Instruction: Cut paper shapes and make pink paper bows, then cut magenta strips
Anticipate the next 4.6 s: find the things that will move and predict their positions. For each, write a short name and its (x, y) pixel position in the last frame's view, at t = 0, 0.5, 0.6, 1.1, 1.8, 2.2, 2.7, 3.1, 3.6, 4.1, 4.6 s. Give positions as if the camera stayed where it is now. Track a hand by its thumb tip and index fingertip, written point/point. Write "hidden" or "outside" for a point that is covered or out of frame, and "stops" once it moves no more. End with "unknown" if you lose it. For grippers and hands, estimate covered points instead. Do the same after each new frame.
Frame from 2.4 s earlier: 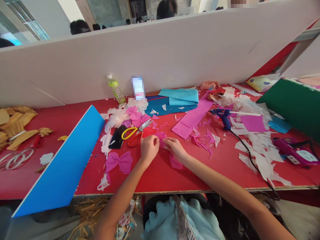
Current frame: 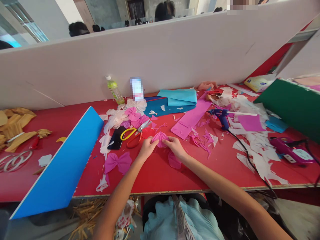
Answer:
right hand: (162, 140)/(164, 144) (162, 139)/(164, 143) (162, 139)/(164, 142) (162, 139)/(166, 143) (162, 140)/(162, 140) (162, 141)/(162, 141) (162, 140)/(163, 142) (162, 140)/(163, 142) (162, 140)/(164, 142) (162, 140)/(162, 141) (168, 136)/(168, 132)

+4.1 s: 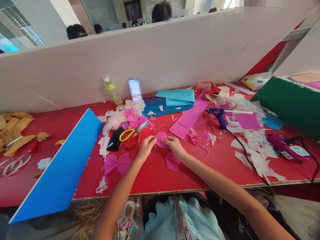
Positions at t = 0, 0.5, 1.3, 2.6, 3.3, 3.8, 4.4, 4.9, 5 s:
pleated pink paper bow half: (161, 139) (159, 142) (159, 142) (160, 146) stops
pleated pink paper bow half: (172, 163) (172, 163) (171, 161) (171, 146) stops
scissors with yellow and red handles: (134, 133) (134, 133) (134, 133) (134, 133) (134, 133) (135, 132) (134, 131) (143, 155) (144, 155)
left hand: (158, 139)/(158, 139) (155, 140)/(156, 140) (156, 144)/(158, 143) (156, 145)/(158, 146) (155, 143)/(156, 144) (134, 139)/(133, 133) (132, 138)/(128, 135) (137, 162)/(139, 156) (137, 162)/(139, 156)
right hand: (161, 140)/(161, 141) (167, 136)/(166, 132) (170, 158)/(170, 159) (168, 142)/(169, 144) (168, 141)/(168, 143) (179, 131)/(176, 132) stops

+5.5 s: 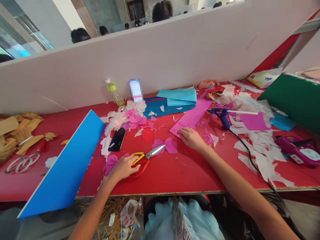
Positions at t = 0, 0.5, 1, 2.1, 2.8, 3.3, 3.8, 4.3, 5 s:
scissors with yellow and red handles: (144, 157) (144, 158) (144, 158) (142, 158) (143, 158) (143, 157) (144, 158) (137, 149) (134, 140)
left hand: (138, 164)/(140, 158) (139, 164)/(141, 158) (138, 164)/(140, 158) (137, 164)/(139, 158) (137, 165)/(140, 162) (138, 164)/(140, 158) (138, 165)/(142, 159) (133, 156)/(134, 151) (149, 144)/(152, 141)
right hand: (180, 134)/(177, 135) (179, 135)/(175, 136) (168, 151)/(164, 144) (169, 152)/(165, 144) (169, 153)/(165, 144) (169, 153)/(165, 144) (169, 154)/(166, 142) (171, 145)/(169, 143) (173, 142)/(168, 142)

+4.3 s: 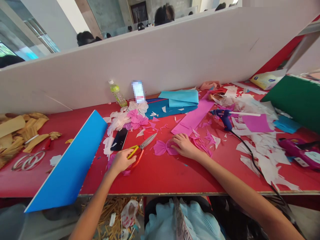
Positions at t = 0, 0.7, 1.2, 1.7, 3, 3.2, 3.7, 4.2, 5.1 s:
pleated pink paper bow half: (159, 148) (159, 148) (161, 145) (159, 140) (161, 144) (160, 141) (159, 147) (166, 152) (167, 150)
pleated pink paper bow half: (171, 147) (172, 148) (173, 146) (171, 140) (173, 140) (173, 140) (169, 139) (174, 141) (174, 138)
scissors with yellow and red handles: (139, 149) (136, 139) stops
left hand: (135, 156)/(136, 151) (151, 144)/(154, 141) (158, 140)/(159, 140) (156, 136)/(155, 132) (161, 139)/(158, 144) (166, 143)/(164, 142) (158, 143)/(160, 140) (160, 146)/(165, 144) (160, 145)/(168, 143)
right hand: (172, 145)/(170, 144) (174, 143)/(170, 143) (178, 136)/(174, 133) (173, 140)/(173, 138) (173, 140)/(175, 141) (173, 139)/(175, 141) (172, 143)/(172, 144) (173, 143)/(168, 142) (174, 141)/(170, 140)

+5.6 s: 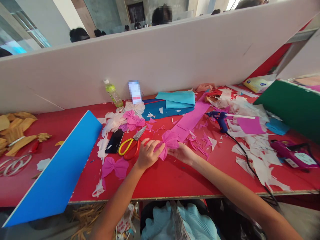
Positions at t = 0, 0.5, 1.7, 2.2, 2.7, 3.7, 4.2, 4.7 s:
pleated pink paper bow half: (163, 153) (164, 153) (164, 152) (162, 150) (154, 141) (155, 142) (154, 143) (156, 141)
left hand: (158, 148)/(165, 145) (160, 151)/(166, 145) (159, 151)/(166, 145) (159, 149)/(165, 144) (159, 143)/(159, 143) (154, 139)/(152, 142) (154, 139)/(154, 141) (154, 141)/(150, 133)
right hand: (171, 145)/(167, 143) (172, 145)/(168, 143) (172, 146)/(168, 143) (173, 150)/(170, 146) (170, 147)/(170, 144) (170, 141)/(173, 144) (170, 142)/(173, 144) (173, 139)/(175, 141)

